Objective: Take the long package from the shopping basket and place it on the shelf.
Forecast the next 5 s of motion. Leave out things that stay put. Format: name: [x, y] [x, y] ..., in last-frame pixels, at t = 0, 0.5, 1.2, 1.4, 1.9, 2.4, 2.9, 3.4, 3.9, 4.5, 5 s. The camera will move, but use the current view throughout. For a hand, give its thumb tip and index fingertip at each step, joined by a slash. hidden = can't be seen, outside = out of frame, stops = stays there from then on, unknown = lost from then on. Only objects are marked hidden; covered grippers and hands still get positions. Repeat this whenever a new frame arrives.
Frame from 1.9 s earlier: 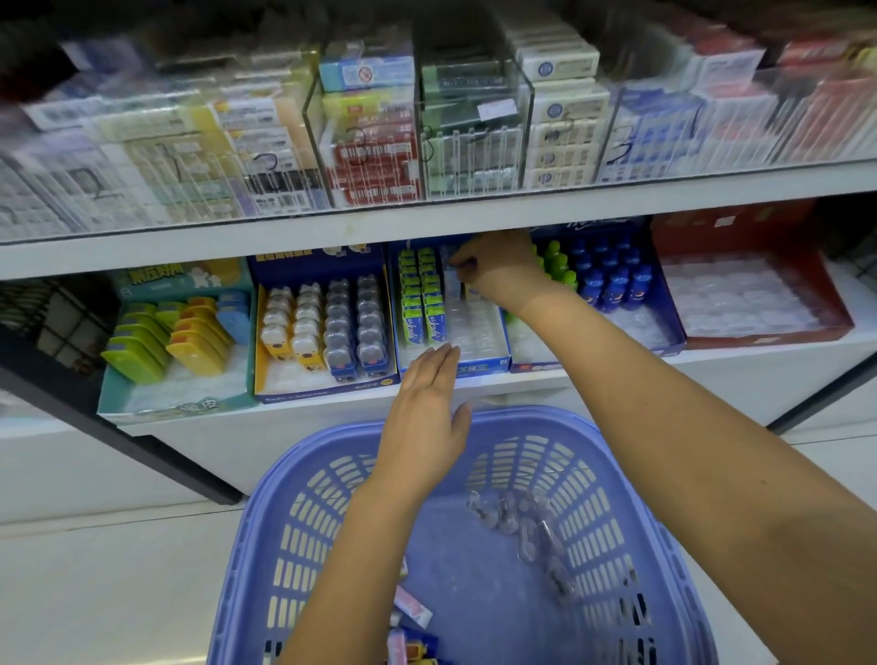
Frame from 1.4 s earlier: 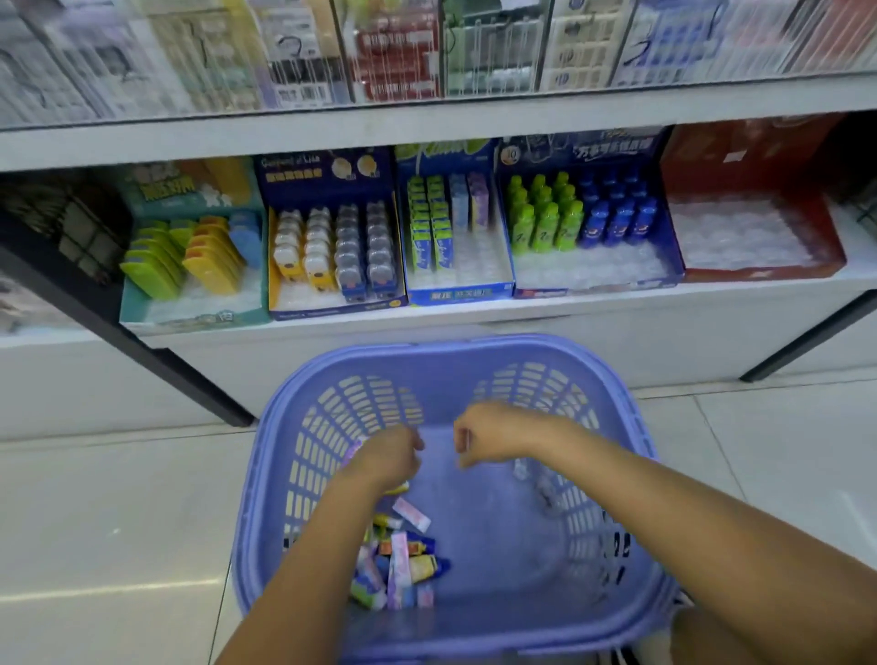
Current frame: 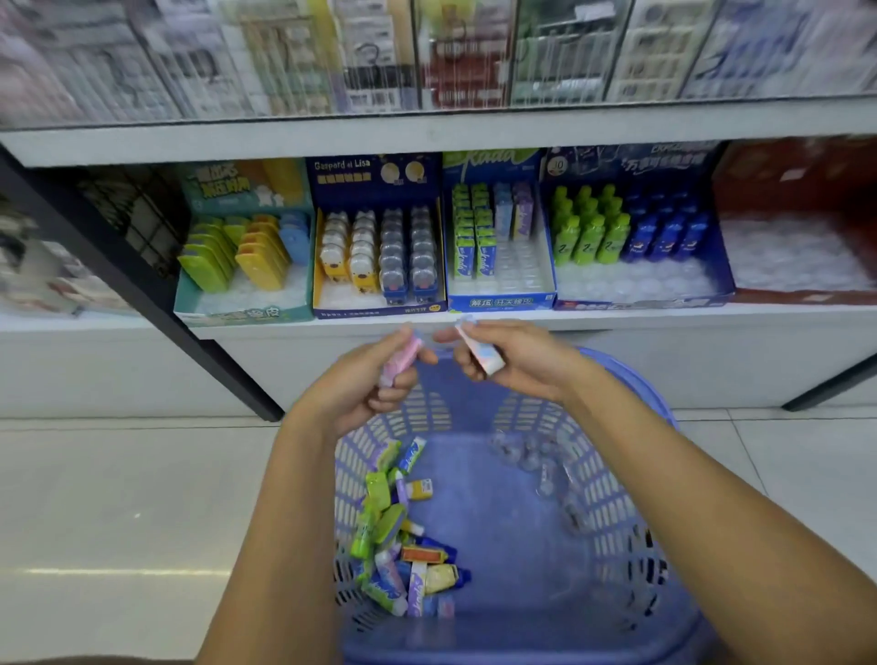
long pink and blue package: [481, 350] [528, 202] [506, 222] [508, 208] [508, 208] hidden hidden hidden hidden hidden hidden
long pink and blue package: [400, 359] [456, 298] [466, 291] [467, 271] [523, 202] [509, 231] stops
square yellow and white item: [419, 490] [419, 490] [419, 490] [419, 490] [419, 490] [419, 490] [419, 490] [419, 490] [420, 488] [475, 463] [496, 384]
long purple and yellow package: hidden hidden hidden hidden hidden hidden hidden hidden [404, 493] [424, 504] [459, 398]
left hand: [412, 329]/[436, 361] [456, 295]/[470, 291] [468, 296]/[462, 286] [467, 282]/[464, 269] [495, 312]/[491, 280] [489, 311]/[490, 280] [472, 313]/[484, 295] [402, 506]/[398, 494] [396, 492]/[387, 474] [414, 498]/[417, 478] [468, 393]/[467, 401]
right hand: [458, 328]/[435, 340] [538, 193]/[538, 176] [512, 210]/[512, 212] [471, 245]/[468, 249] [541, 192]/[531, 182] [515, 213]/[505, 204] [517, 237]/[522, 222] [453, 482]/[448, 450] [424, 491]/[421, 472] [470, 466]/[467, 457] [490, 388]/[466, 367]

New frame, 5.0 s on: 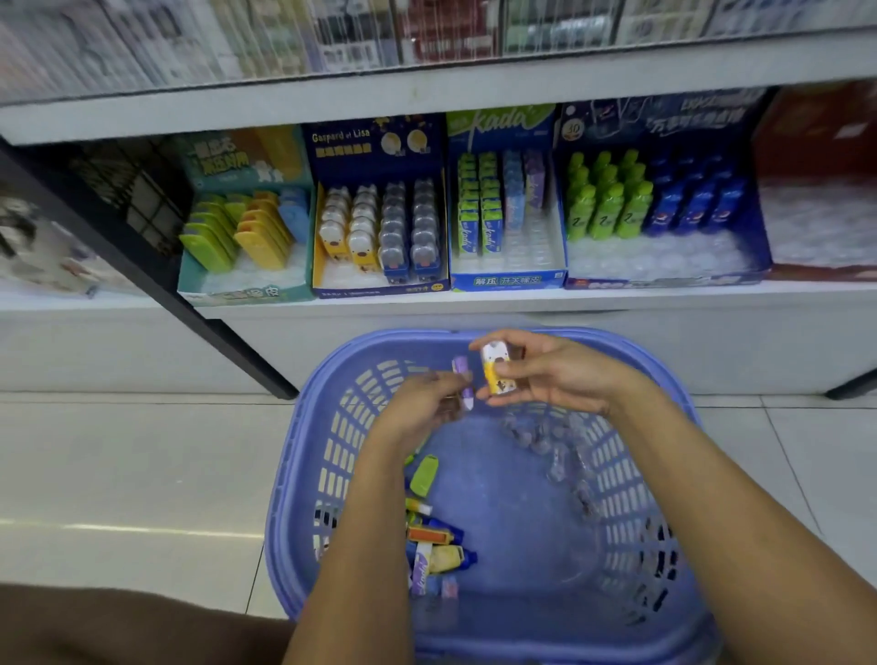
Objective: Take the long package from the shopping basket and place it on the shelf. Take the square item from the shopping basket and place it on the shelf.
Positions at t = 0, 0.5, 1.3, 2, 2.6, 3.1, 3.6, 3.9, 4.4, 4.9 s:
square yellow and white item: [497, 367] [361, 218] [326, 253] stops
long purple and yellow package: [463, 381] [343, 319] [318, 306] [550, 181] [539, 183] [537, 189] stops
flat lime green case: [425, 474] [425, 474] [425, 474] [425, 474] [425, 474] [425, 474] [425, 474] [425, 474] [421, 481] [447, 458]
small green bottle-shaped item: hidden [391, 509] [391, 509] [391, 509] [391, 509] [391, 509] [391, 509] [391, 509] [402, 504] [412, 499]
left hand: [472, 376]/[471, 384] [336, 306]/[360, 305] [314, 308]/[324, 306] [486, 299]/[484, 250] [489, 314]/[487, 255] [489, 315]/[488, 256] [469, 308]/[479, 274] [401, 429]/[410, 411] [392, 496]/[390, 489] [412, 481]/[402, 486]
right hand: [492, 372]/[468, 349] [372, 220]/[371, 194] [334, 234]/[329, 214] [554, 171]/[553, 151] [545, 168]/[544, 162] [541, 176]/[542, 173] [535, 202]/[538, 185] [461, 416]/[455, 398] [414, 478]/[413, 472] [433, 469]/[450, 464]

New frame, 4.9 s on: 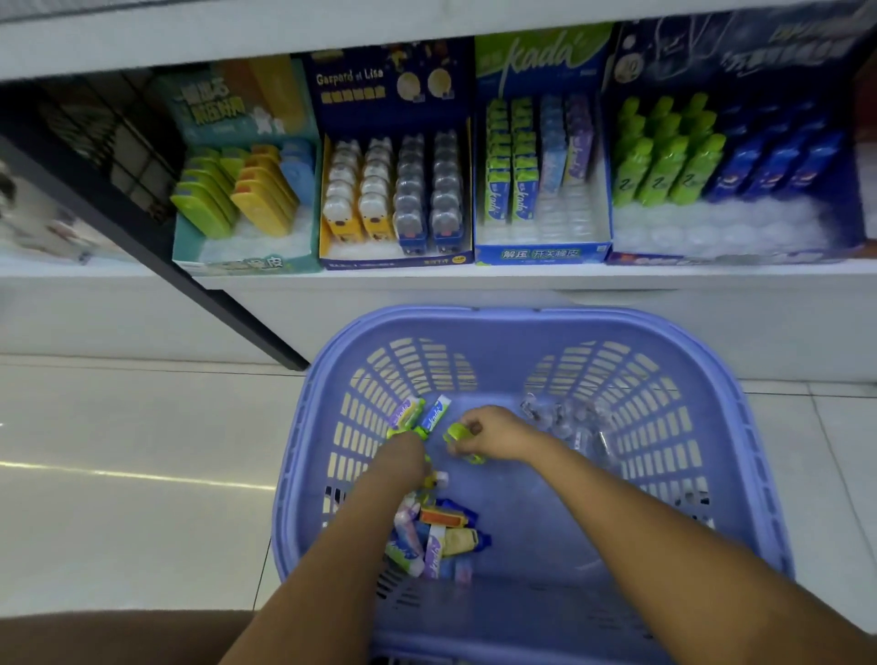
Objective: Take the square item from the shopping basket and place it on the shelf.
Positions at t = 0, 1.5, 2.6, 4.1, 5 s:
flat lime green case: [463, 440] [238, 181] [230, 184] stops
small green bottle-shaped item: [426, 480] [204, 296] [243, 252] [630, 195] [636, 192]
left hand: [426, 461]/[416, 467] [206, 284]/[203, 264] [281, 263]/[253, 228] [503, 296]/[500, 227] [427, 513]/[431, 508]
right hand: [448, 451]/[467, 446] [239, 163]/[232, 152] [242, 212]/[245, 220] [624, 186]/[630, 164] [459, 540]/[485, 537]

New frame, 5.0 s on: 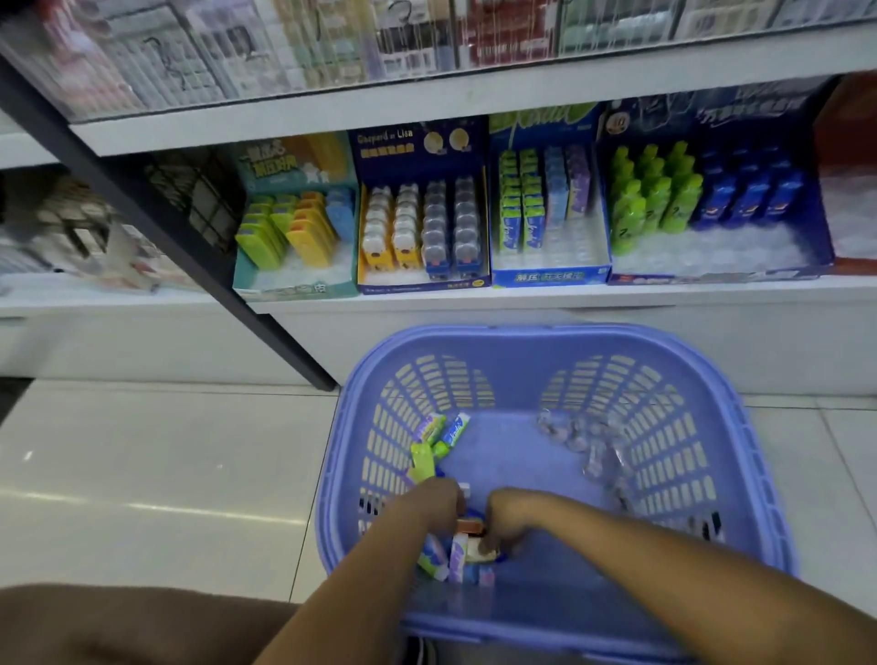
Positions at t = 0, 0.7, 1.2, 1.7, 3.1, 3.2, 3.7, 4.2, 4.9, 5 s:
flat yellow case: [481, 550] [498, 454] [482, 335] [334, 218] [292, 248] stops
flat yellow case with orange side: [469, 525] [469, 430] [439, 320] [304, 279] [292, 298] [291, 283] [301, 269] stops
left hand: [451, 521]/[453, 518] [472, 430]/[475, 442] [441, 311]/[457, 326] [286, 282]/[310, 274] [283, 293]/[258, 272] [277, 283]/[263, 264] [293, 308]/[282, 276] [297, 310]/[282, 277] [429, 447]/[436, 438] [428, 456]/[432, 444]
right hand: [481, 550]/[506, 545] [502, 456]/[501, 457] [482, 331]/[475, 308] [352, 217]/[351, 190] [282, 299]/[251, 272] [281, 279]/[257, 255] [293, 263]/[284, 244] [298, 256]/[299, 248] [482, 495]/[462, 486] [475, 511]/[450, 507]

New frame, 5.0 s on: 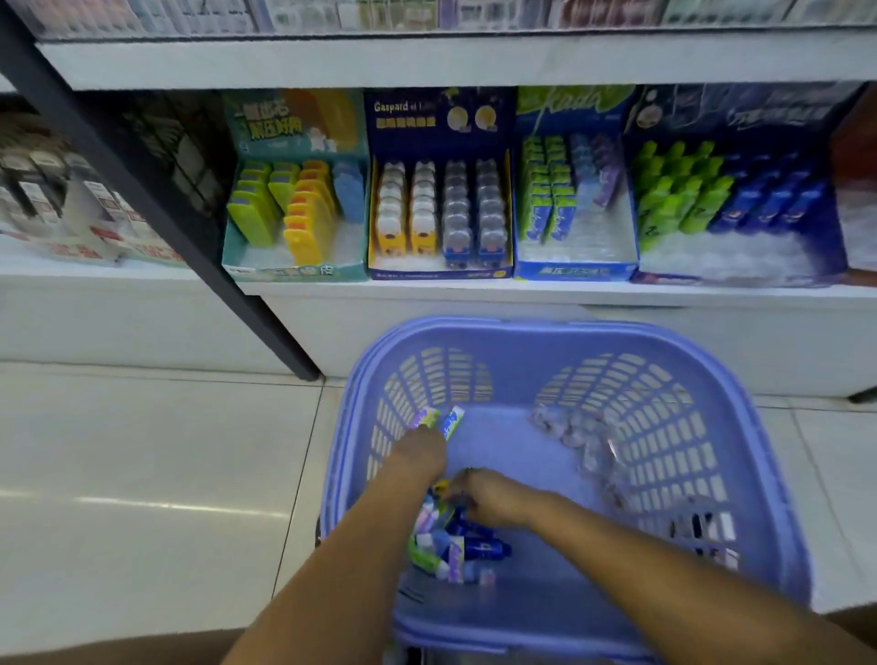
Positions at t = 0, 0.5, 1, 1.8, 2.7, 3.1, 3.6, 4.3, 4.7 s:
flat lime green case: hidden [446, 486] [491, 431] [274, 186] [281, 212] [277, 201] stops
flat lime green case: hidden hidden [448, 392] [249, 314] [256, 310] [223, 283] [245, 201] [273, 220] [280, 223]
left hand: [427, 452]/[429, 440] [419, 459]/[418, 452] [449, 385]/[454, 399] [254, 310]/[259, 303] [262, 306]/[269, 293] [229, 290]/[220, 271] [248, 255]/[232, 230] [300, 275]/[284, 244] [303, 273]/[285, 243]
right hand: [476, 509]/[448, 505] [471, 519]/[457, 502] [495, 411]/[494, 421] [269, 173]/[273, 145] [280, 181]/[289, 191] [259, 196]/[301, 204] [243, 198]/[239, 170] [268, 213]/[268, 193] [286, 204]/[288, 200]

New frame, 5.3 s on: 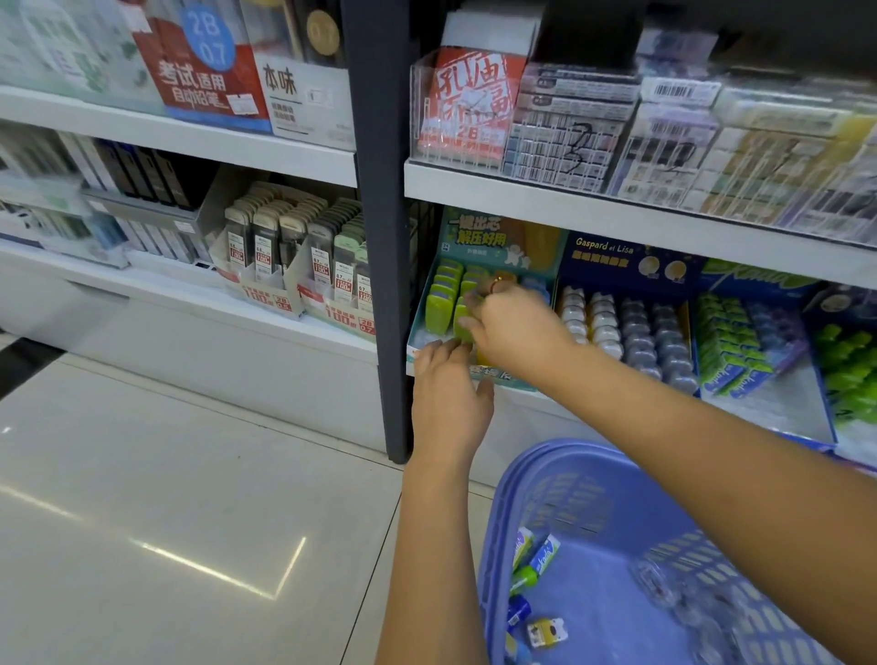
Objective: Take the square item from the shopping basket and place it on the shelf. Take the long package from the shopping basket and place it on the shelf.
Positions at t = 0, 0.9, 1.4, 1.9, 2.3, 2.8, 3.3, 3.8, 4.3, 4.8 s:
square yellow and white item: [547, 632] [547, 632] [548, 631] [620, 663] [653, 636] [756, 533] [844, 383] [614, 371] stops
long purple and yellow package: hidden hidden hidden hidden hidden [669, 518] [720, 435] [559, 399] [587, 396] [837, 370]
left hand: [485, 371]/[471, 340] [573, 493]/[565, 514] [523, 617]/[515, 613] [507, 631]/[493, 622] [515, 646]/[515, 633] [648, 505]/[655, 508] [690, 428]/[700, 427] [537, 394]/[534, 389] [568, 393]/[558, 392] [808, 402]/[801, 381]
right hand: [465, 309]/[473, 294] [622, 523]/[627, 532] [559, 643]/[538, 611] outside/[621, 652] [641, 639]/[655, 645] [753, 542]/[724, 527] [868, 383]/outside [617, 363]/[614, 350] [617, 389]/[604, 342] [832, 384]/[820, 353]

